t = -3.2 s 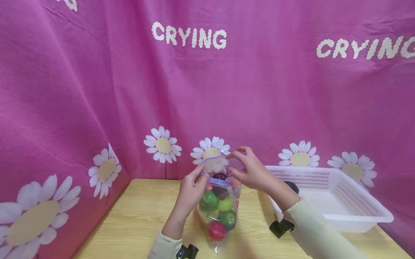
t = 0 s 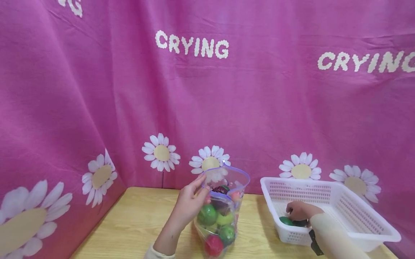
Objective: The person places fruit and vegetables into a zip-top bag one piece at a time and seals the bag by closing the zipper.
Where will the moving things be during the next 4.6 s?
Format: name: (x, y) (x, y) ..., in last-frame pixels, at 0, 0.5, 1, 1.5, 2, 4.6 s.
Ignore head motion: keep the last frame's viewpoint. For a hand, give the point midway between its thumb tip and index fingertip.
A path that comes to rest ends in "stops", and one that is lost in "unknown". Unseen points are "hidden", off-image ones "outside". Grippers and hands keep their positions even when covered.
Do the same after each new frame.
dark avocado: (301, 222) (290, 195) (281, 169) (238, 165) (227, 176) (220, 192)

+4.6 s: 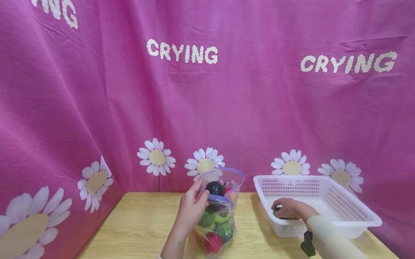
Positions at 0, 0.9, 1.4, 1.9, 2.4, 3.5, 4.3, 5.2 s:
clear zip-top bag with purple zipper: (217, 212) (218, 213) (218, 213) (218, 214) (218, 216) (227, 210) (231, 210) (233, 214)
glossy green lime: hidden (249, 168) (236, 165) (230, 181) (226, 206) stops
left hand: (209, 182) (209, 182) (210, 182) (210, 182) (210, 182) (212, 185) (199, 181) (199, 184)

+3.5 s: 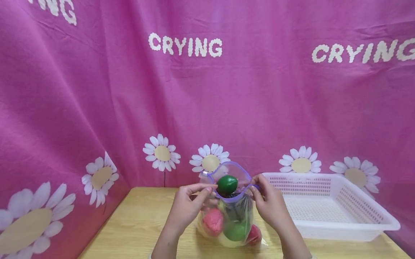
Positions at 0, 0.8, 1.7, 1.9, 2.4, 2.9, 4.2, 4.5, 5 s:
clear zip-top bag with purple zipper: (229, 209) (234, 209) (236, 213) (236, 214) (237, 213) (237, 221) stops
left hand: (214, 183) (201, 178) (202, 181) (203, 182) (207, 188) (205, 199) (203, 202) (201, 200) (214, 195)
right hand: (250, 186) (271, 177) (276, 182) (278, 185) (248, 177) (224, 190) (217, 198) (225, 195) (225, 195)

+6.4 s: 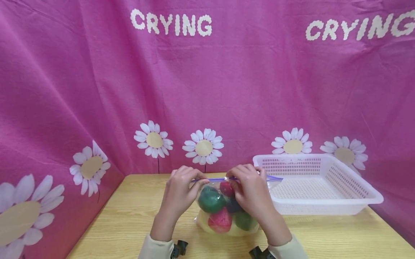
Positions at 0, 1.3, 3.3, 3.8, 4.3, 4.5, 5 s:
clear zip-top bag with purple zipper: (226, 205) (214, 204) (215, 203) (214, 203) (216, 204) (216, 204) (213, 198)
white plastic basket: (315, 184) (315, 184) hidden (312, 176) stops
left hand: (210, 179) (191, 173) (192, 172) (191, 171) (192, 173) (192, 174) (182, 172)
right hand: (230, 178) (240, 172) unknown

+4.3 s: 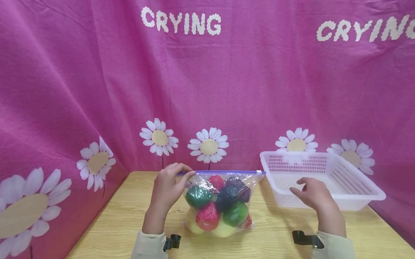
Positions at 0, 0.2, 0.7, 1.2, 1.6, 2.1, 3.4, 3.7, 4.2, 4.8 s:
clear zip-top bag with purple zipper: (219, 204) (220, 203) (216, 197) (215, 191) (216, 198) (216, 196) (218, 197) (217, 197) (219, 198) (220, 200)
left hand: (196, 171) (196, 172) (186, 170) (205, 178) (208, 179) (221, 188) (223, 200) (222, 199) (211, 186) (220, 184)
right hand: (291, 185) (263, 192) (238, 192) (236, 184) (232, 183) (224, 186) (226, 194) (225, 194) (234, 190) (231, 188)

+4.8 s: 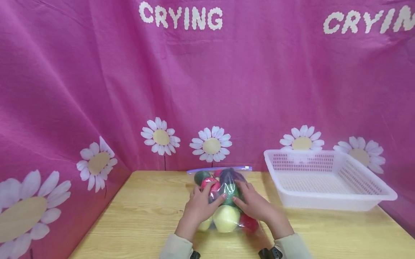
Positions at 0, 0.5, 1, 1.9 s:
left hand: (223, 185) (221, 187) (211, 199) unknown
right hand: (234, 188) (232, 189) (247, 213) unknown

